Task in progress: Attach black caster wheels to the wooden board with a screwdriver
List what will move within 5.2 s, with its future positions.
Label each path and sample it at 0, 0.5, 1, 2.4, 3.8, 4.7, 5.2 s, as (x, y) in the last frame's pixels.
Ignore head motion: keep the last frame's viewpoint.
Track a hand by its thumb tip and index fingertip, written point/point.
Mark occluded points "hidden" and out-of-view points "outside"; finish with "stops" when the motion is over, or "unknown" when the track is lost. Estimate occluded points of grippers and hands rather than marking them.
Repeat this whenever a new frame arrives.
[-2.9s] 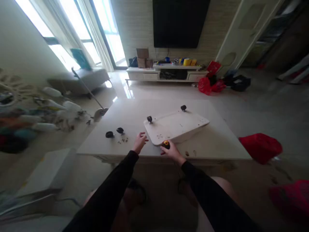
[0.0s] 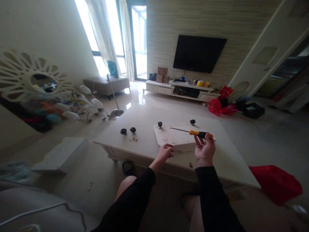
yellow and black screwdriver: (194, 133) (200, 135) (196, 135) (196, 136) (210, 147) (200, 143) (191, 139)
small metal screw: (170, 128) (178, 130) (173, 131) (173, 133) (189, 152) (179, 147) (171, 145)
left hand: (173, 148)/(173, 147) (172, 131)/(175, 130) (173, 132)/(170, 132) (174, 133)/(173, 133) unknown
right hand: (207, 132)/(208, 135) (214, 134)/(214, 136) (209, 133)/(209, 135) (210, 134)/(210, 137) (219, 143)/(217, 144) (209, 138)/(207, 139) (201, 135)/(200, 136)

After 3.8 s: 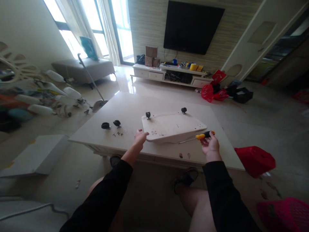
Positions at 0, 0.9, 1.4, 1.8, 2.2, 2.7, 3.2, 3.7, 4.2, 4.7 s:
yellow and black screwdriver: (200, 137) (190, 133) (181, 130) (178, 129) (178, 127) (179, 126) (176, 126) (173, 127) (171, 127) (171, 123)
black caster wheel: (117, 123) (117, 123) (117, 123) (116, 122) (117, 123) (135, 121) (148, 128) stops
small metal screw: (179, 143) (168, 138) (160, 138) (156, 136) (155, 135) (156, 130) (155, 131) (153, 133) (151, 134) (154, 130)
right hand: (210, 132)/(207, 133) (199, 128)/(197, 129) (191, 125)/(190, 126) (188, 124)/(187, 125) (189, 122)/(188, 124) (190, 123)/(189, 123) (186, 121)/(186, 123) (182, 121)/(182, 122) (180, 121)/(180, 122) (179, 118)/(180, 119)

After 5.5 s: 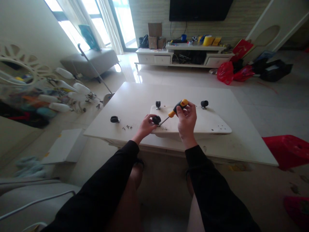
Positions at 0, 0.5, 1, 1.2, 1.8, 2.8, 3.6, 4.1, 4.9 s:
yellow and black screwdriver: (172, 113) (171, 114) (172, 113) (171, 113) (167, 113) (163, 110) stops
right hand: (177, 106)/(183, 103) (175, 106)/(181, 102) (176, 106)/(182, 102) (176, 106)/(181, 102) (170, 106)/(174, 94) (163, 106)/(164, 95) (163, 105)/(164, 97) (166, 106)/(164, 97) (168, 106)/(166, 97)

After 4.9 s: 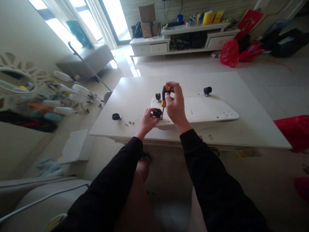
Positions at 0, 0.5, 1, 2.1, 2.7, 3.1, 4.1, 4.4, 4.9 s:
yellow and black screwdriver: (164, 101) (166, 100) (164, 100) (181, 99) (183, 99) (182, 100) (178, 98) stops
small metal screw: hidden hidden hidden hidden hidden (126, 125) (154, 112) stops
left hand: (158, 119)/(157, 110) (158, 119)/(157, 110) (158, 119)/(157, 110) (130, 116)/(129, 113) (126, 126)/(125, 125) (126, 125)/(127, 125) (153, 114)/(154, 115) stops
right hand: (167, 96)/(165, 86) (170, 94)/(166, 83) (166, 97)/(162, 81) (187, 92)/(195, 79) (188, 94)/(197, 79) (187, 94)/(197, 81) (185, 91)/(197, 83) stops

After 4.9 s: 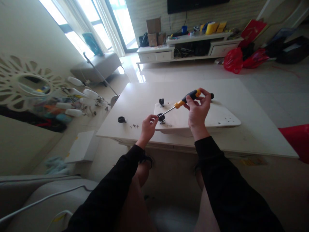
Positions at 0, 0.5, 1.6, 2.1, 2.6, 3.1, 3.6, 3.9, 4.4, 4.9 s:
yellow and black screwdriver: (180, 104) (182, 105) (175, 107) (173, 109) (169, 109) (169, 109) (167, 109) (164, 107) (162, 106) (161, 105)
small metal screw: (158, 117) (161, 118) (162, 123) (161, 123) hidden hidden hidden hidden hidden hidden
left hand: (158, 118)/(158, 119) (155, 118)/(155, 117) (159, 123)/(157, 123) (159, 123)/(158, 123) (156, 123)/(158, 120) (156, 123)/(159, 119) (155, 123)/(160, 118) (155, 120)/(160, 116) (162, 117)/(163, 117) (161, 116)/(164, 116)
right hand: (187, 97)/(198, 90) (188, 96)/(200, 91) (176, 103)/(185, 92) (173, 104)/(181, 94) (171, 106)/(175, 95) (170, 106)/(174, 94) (168, 107)/(172, 93) (166, 106)/(167, 93) (164, 105)/(162, 88) (164, 107)/(164, 87)

